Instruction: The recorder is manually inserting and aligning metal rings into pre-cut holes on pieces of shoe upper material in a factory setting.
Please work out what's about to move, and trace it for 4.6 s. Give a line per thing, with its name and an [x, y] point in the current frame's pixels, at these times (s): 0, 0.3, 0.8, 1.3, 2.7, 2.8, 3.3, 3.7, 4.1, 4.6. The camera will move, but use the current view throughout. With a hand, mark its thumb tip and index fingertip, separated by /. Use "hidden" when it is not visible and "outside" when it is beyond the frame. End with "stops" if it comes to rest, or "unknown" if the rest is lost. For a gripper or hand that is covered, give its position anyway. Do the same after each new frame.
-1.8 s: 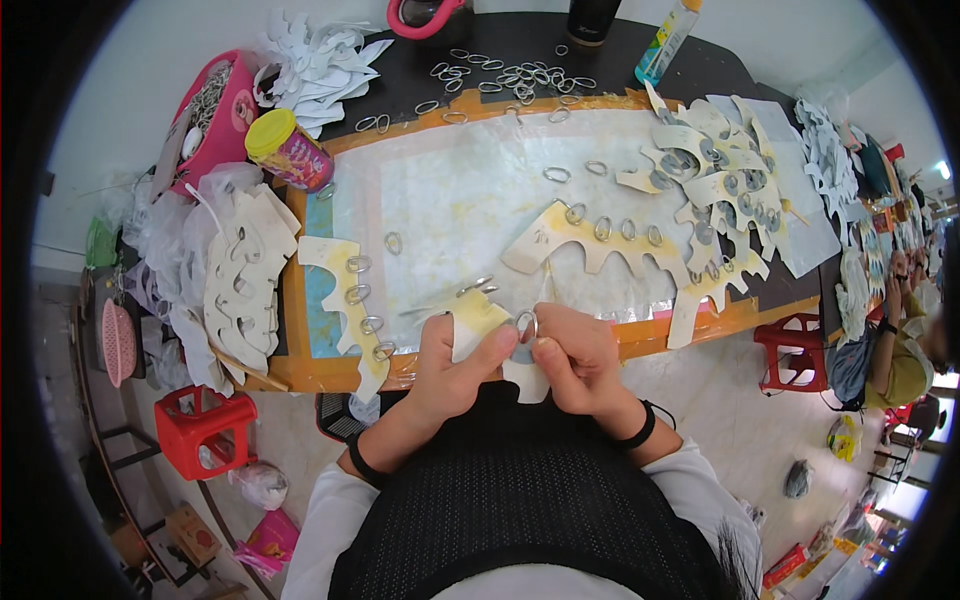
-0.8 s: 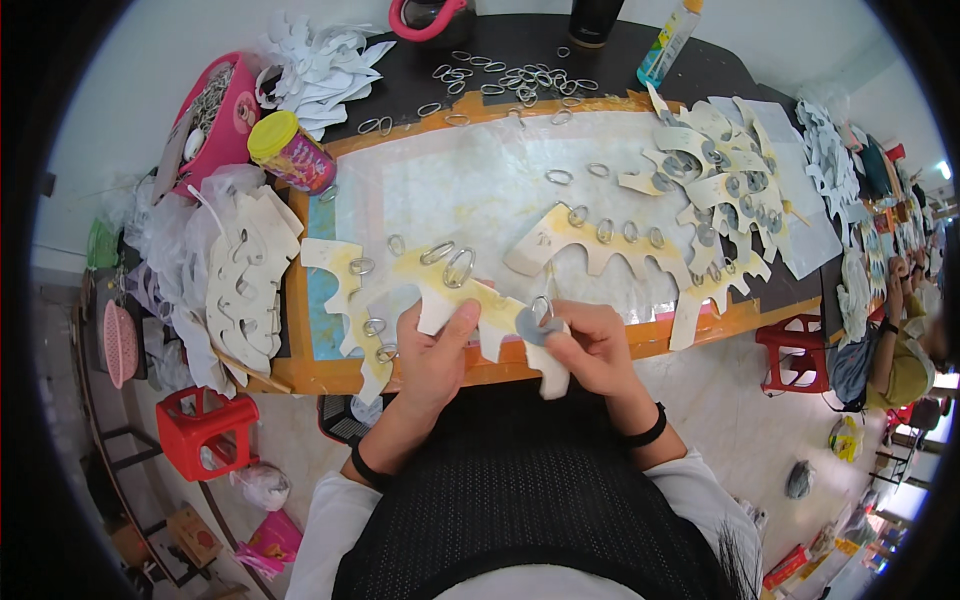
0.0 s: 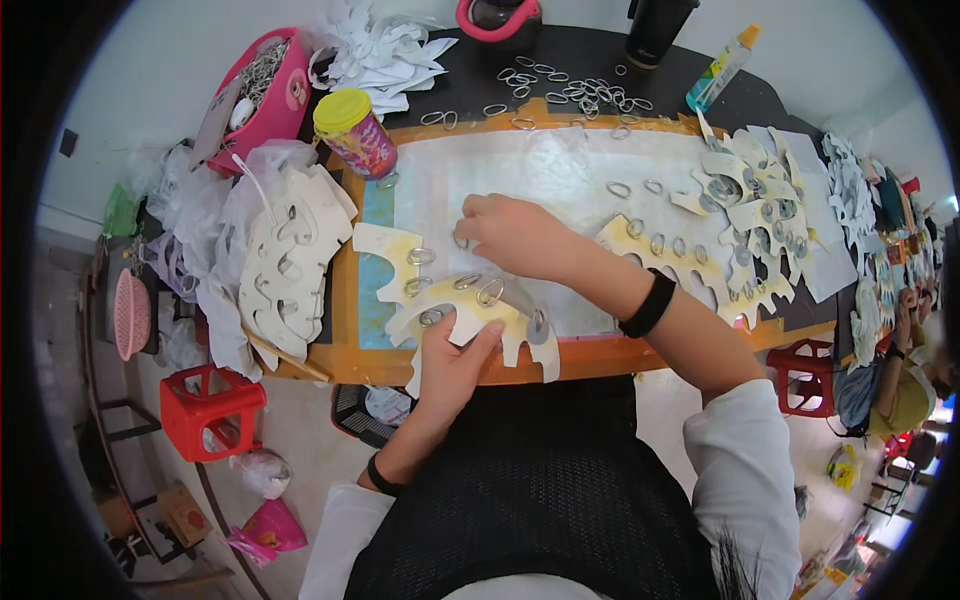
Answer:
cream notched shoe upper piece: [480, 303] [478, 301] [478, 301] [485, 305] [554, 318] [541, 302] [543, 305] [544, 307] [549, 313] [549, 315]
oval metal ring: [462, 238] [489, 248] [534, 304] [527, 312] hidden hidden [580, 315] stops
left hand: [502, 321]/[502, 305] [498, 315]/[499, 296] [497, 314]/[488, 278] [498, 317]/[486, 270] [557, 337]/[571, 294] [565, 333]/[585, 295] [563, 334]/[573, 326] [557, 335]/[564, 333] [556, 336]/[565, 334] [548, 337]/[559, 331]
right hand: [487, 241]/[475, 233] [505, 248]/[507, 241] [539, 310]/[527, 286] [539, 323]/[535, 307] [599, 336]/[593, 319] [595, 339]/[590, 320] [593, 343]/[591, 327] [596, 346]/[590, 327] [594, 354]/[590, 337] [583, 367]/[585, 349]

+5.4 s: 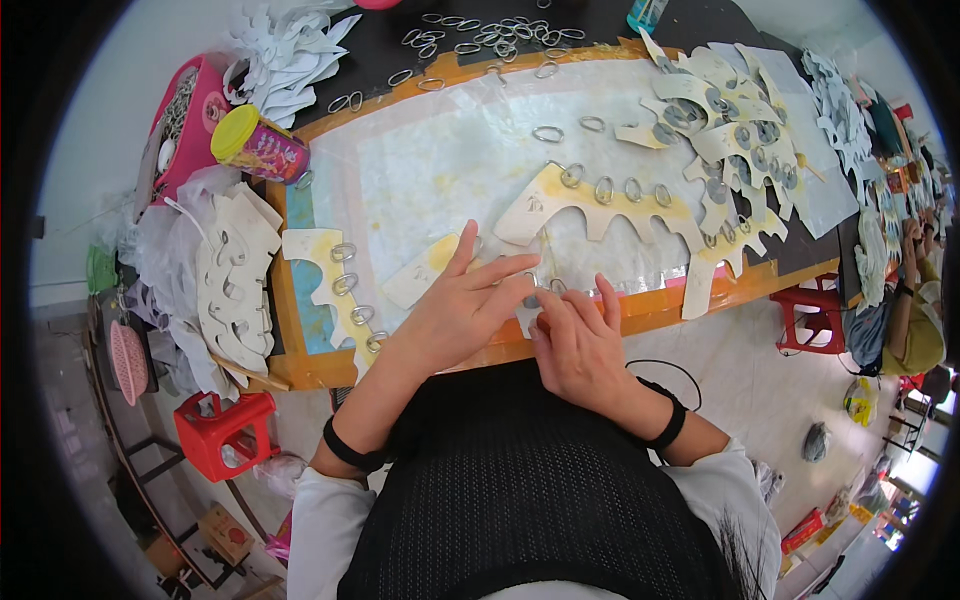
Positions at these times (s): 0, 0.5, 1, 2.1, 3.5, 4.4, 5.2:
cream notched shoe upper piece: [499, 282] [509, 293] [500, 292] [502, 284] [466, 285] [471, 295] [513, 310]
left hand: [514, 298]/[522, 292] [497, 296]/[506, 285] [505, 335]/[521, 304] [503, 332]/[520, 300] [479, 303]/[468, 282] [491, 320]/[468, 280] [519, 305]/[524, 266]
right hand: [541, 329]/[543, 290] [543, 328]/[536, 298] [537, 333]/[534, 304] [560, 297]/[559, 278] [512, 292]/[508, 276] [507, 301]/[509, 293] [546, 299]/[535, 292]

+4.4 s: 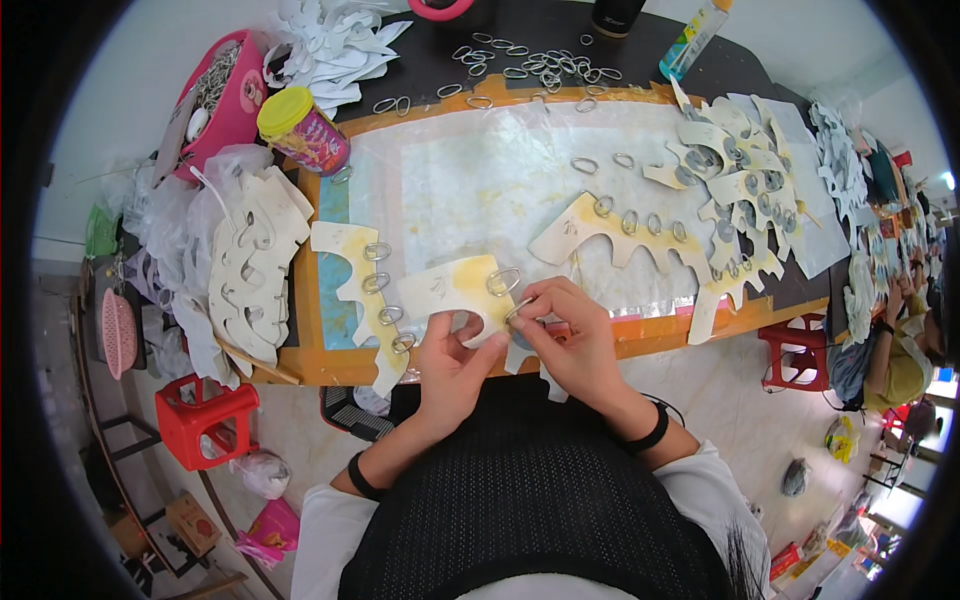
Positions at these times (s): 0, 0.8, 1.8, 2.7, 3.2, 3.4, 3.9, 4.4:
cream notched shoe upper piece: [489, 307] [525, 326] [533, 335] [534, 333] [527, 340] stops
left hand: [504, 333]/[486, 293] [530, 323]/[541, 284] [529, 329]/[530, 324] [526, 323]/[530, 315] [512, 333]/[531, 320] [507, 329]/[518, 321] [501, 336]/[514, 321] [509, 345]/[518, 331]
right hand: [524, 316]/[527, 309] [557, 318]/[548, 311] [574, 339]/[560, 320] [558, 349]/[547, 322] [552, 350]/[541, 322] [551, 347]/[544, 321] [550, 351]/[546, 333] [546, 343]/[550, 330]

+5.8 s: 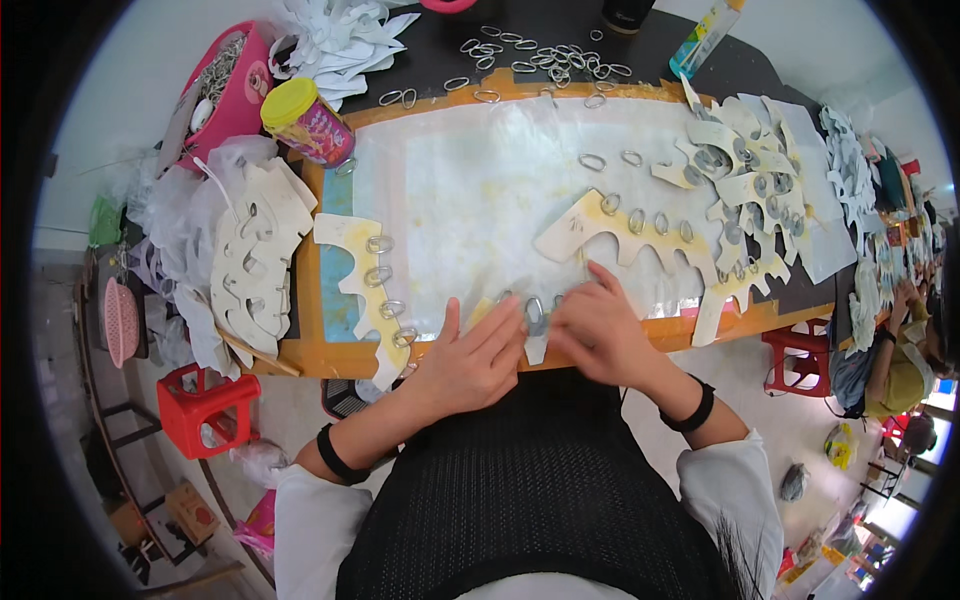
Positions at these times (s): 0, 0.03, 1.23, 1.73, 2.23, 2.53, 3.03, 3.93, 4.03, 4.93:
cream notched shoe upper piece: [533, 333] [534, 332] [518, 311] [506, 323] [534, 359] [506, 327] [522, 350] [493, 324] [490, 324] [519, 325]
oval metal ring: [558, 304] [558, 309] hidden hidden [568, 345] [564, 346] [557, 347] hidden hidden hidden
left hand: [511, 356]/[519, 329] [511, 355]/[519, 329] [535, 373]/[506, 342] [540, 349]/[529, 365] [519, 337]/[533, 341] [504, 331]/[527, 330] [512, 332]/[519, 354] [472, 306]/[474, 290] [468, 304]/[473, 290] [515, 320]/[517, 279]
right hand: [561, 332]/[568, 314] [566, 323]/[574, 301] [549, 313]/[559, 264] [542, 328]/[542, 272] [606, 336]/[547, 272] [536, 339]/[542, 340] [560, 336]/[535, 310] [541, 314]/[548, 288] [536, 312]/[546, 288] [539, 307]/[533, 300]

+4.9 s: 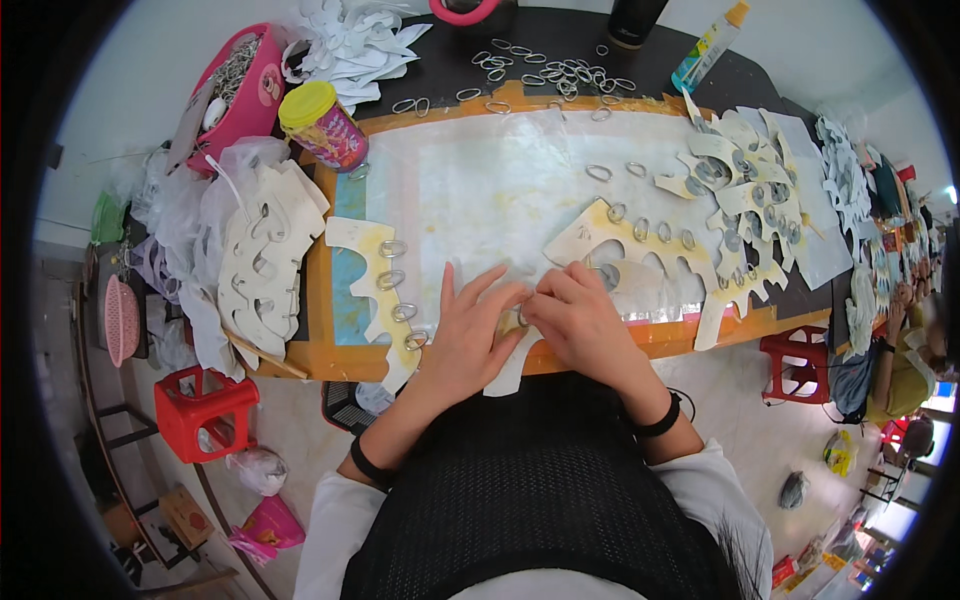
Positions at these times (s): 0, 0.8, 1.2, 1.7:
left hand: [521, 329]/[523, 287] [521, 332]/[523, 330] [515, 330]/[522, 324] [521, 317]/[524, 308]
right hand: [545, 315]/[539, 308] [556, 331]/[541, 318] [567, 350]/[553, 327] [554, 362]/[534, 341]

